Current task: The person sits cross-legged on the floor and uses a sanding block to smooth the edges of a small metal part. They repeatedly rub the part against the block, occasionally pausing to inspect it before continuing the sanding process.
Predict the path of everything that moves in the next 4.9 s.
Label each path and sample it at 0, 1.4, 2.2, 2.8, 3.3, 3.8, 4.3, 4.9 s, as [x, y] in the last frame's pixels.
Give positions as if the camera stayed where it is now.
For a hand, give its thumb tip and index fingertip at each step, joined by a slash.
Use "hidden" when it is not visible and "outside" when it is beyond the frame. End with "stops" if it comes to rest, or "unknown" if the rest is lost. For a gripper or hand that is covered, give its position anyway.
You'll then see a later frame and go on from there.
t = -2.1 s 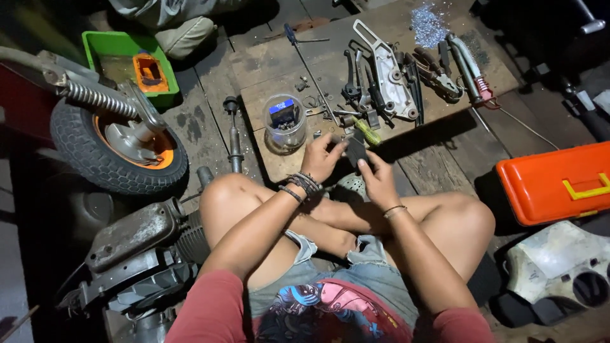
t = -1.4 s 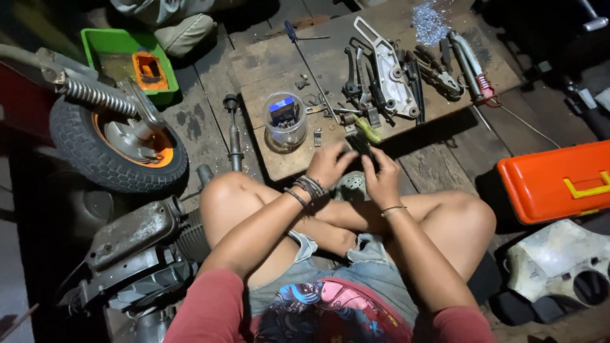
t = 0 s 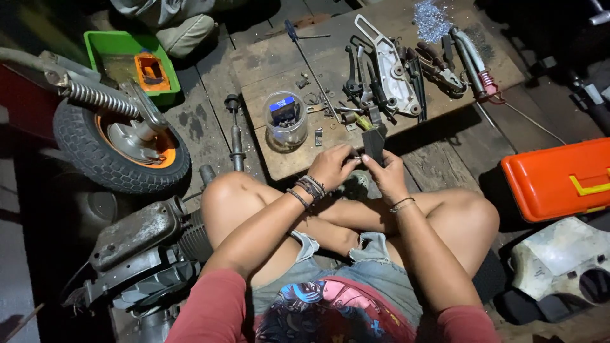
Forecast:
dark sanding block: [374, 146] [374, 145] [377, 146] [375, 144] [364, 148] stops
small metal part: [356, 155] [359, 155] [361, 157] [351, 147] [349, 148] [353, 154] [338, 136] [351, 148]
left hand: [354, 160]/[353, 157] [355, 155]/[351, 165] [354, 156]/[354, 163] [350, 153]/[350, 157] [347, 147]/[346, 152] [353, 158]/[349, 167] [339, 140]/[339, 146] [352, 151]/[350, 149]

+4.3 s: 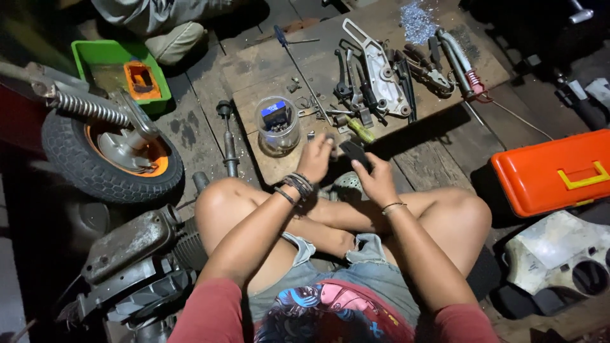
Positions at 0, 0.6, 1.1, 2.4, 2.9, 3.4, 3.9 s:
dark sanding block: [356, 153] [358, 151] [358, 152] [357, 150] [357, 150] [356, 140] [345, 141]
small metal part: [331, 139] [344, 150] [343, 149] [342, 147] [346, 157] [345, 151] [334, 149]
left hand: [331, 142]/[332, 149] [344, 153]/[343, 152] [344, 149]/[338, 159] [341, 151]/[341, 157] [349, 163]/[344, 165] [346, 151]/[347, 158] [337, 153]/[338, 154]
right hand: [358, 163]/[358, 161] [358, 160]/[357, 162] [358, 161]/[358, 164] [360, 159]/[360, 161] [359, 158]/[357, 161] [359, 154]/[356, 147] [350, 158]/[347, 161]

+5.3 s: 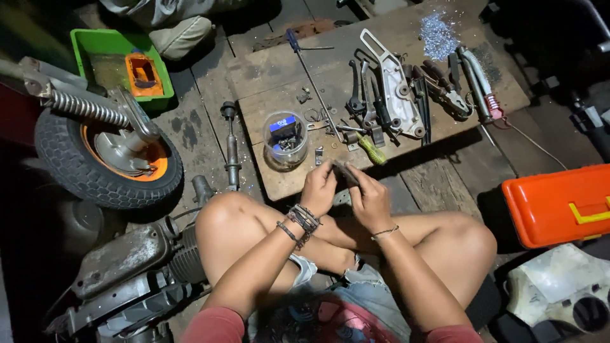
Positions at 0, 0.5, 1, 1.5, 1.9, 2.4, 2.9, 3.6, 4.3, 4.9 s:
dark sanding block: [347, 173] [351, 171] [364, 172] [373, 169] [365, 167] [342, 172] [354, 170] [355, 170] [355, 173] [379, 158]
small metal part: [334, 166] [324, 162] [348, 175] [354, 177] [348, 173] [333, 165] [336, 166] stops
left hand: [332, 171]/[337, 181] [321, 161]/[328, 173] [344, 174]/[348, 190] [348, 180]/[350, 193] [347, 181]/[351, 185] [333, 170]/[341, 167] [336, 169]/[340, 173] [334, 169]/[338, 172] [340, 170]/[344, 169] [336, 167]/[340, 168]
right hand: [355, 181]/[347, 165] [356, 183]/[349, 170] [353, 181]/[355, 178] [362, 176]/[360, 177] [357, 177]/[357, 175] [351, 186]/[348, 184] [360, 177]/[365, 179] [362, 179]/[362, 180] [362, 182]/[357, 178] [383, 164]/[376, 176]

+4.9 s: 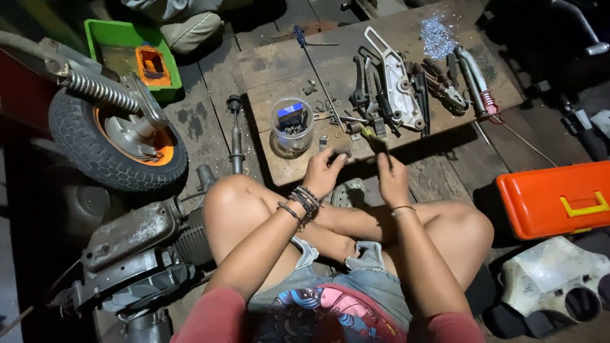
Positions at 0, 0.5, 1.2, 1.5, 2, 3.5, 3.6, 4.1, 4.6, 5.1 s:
dark sanding block: [380, 150] [382, 154] [356, 162] [352, 162] [367, 156] [369, 156] [364, 158] [364, 160] [373, 156] [368, 161]
small metal part: [342, 152] [359, 161] [340, 156] [333, 151] [333, 152] [342, 155] stops
left hand: [340, 157]/[343, 158] [360, 168]/[360, 160] [344, 158]/[341, 163] [339, 153]/[338, 158] [335, 155]/[336, 158] [342, 160]/[344, 157] [345, 163]/[348, 160] [342, 162]/[345, 159] [340, 162]/[340, 150] [341, 159]/[342, 152]
right hand: [384, 155]/[377, 167] [365, 164]/[364, 173] [357, 171]/[355, 169] [352, 172]/[350, 165] [370, 163]/[364, 165] [366, 166]/[371, 162] [365, 170]/[371, 167] [365, 171]/[369, 167] [376, 164]/[378, 158] [375, 167]/[376, 161]

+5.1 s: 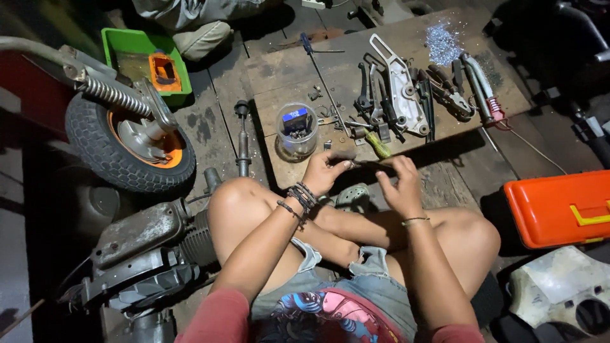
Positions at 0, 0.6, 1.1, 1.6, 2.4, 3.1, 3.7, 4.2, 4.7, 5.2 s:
dark sanding block: [374, 166] [366, 170] [369, 163] [381, 165] [380, 140] [333, 125] [334, 130] [361, 122] [356, 134] [352, 142]
small metal part: [345, 160] [345, 161] [339, 157] [288, 116] [299, 126] [309, 127] [310, 126] [332, 137] [335, 147] [326, 145]
left hand: [347, 163]/[348, 156] [351, 165]/[353, 159] [342, 159]/[342, 150] [292, 119]/[291, 111] [308, 128]/[302, 121] [317, 133]/[313, 125] [316, 130]/[314, 124] [339, 148]/[333, 139] [341, 150]/[342, 143] [332, 149]/[331, 144]
right hand: [381, 171]/[382, 165] [370, 174]/[372, 169] [377, 173]/[380, 164] [381, 170]/[385, 163] [380, 149]/[380, 146] [342, 134]/[349, 128] [345, 140]/[351, 135] [345, 132]/[353, 140] [341, 143]/[353, 151] [355, 155]/[358, 148]

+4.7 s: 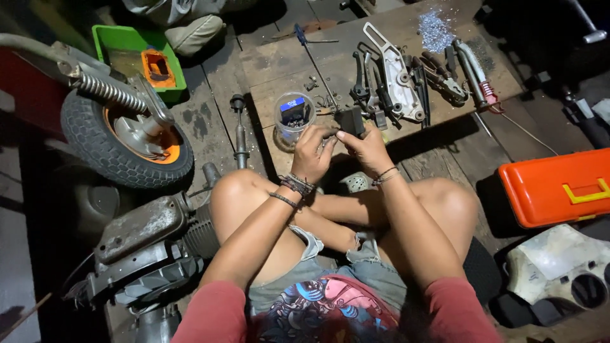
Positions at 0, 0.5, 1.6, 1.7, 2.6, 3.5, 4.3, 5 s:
dark sanding block: [351, 122] [348, 131] [355, 136] [347, 142] [356, 132] [348, 140] [349, 140] [361, 132]
small metal part: [331, 135] [322, 135] stops
left hand: [336, 138]/[337, 131] [327, 139]/[327, 133] [327, 141]/[321, 132] [328, 141]/[323, 131] [326, 140]/[319, 132] stops
right hand: [336, 132]/[348, 140] [351, 143]/[353, 136] [360, 149]/[361, 143] [354, 152]/[352, 147] [363, 146]/[364, 142] [351, 150]/[356, 145] [351, 152]/[354, 144] [372, 144]/[367, 133]

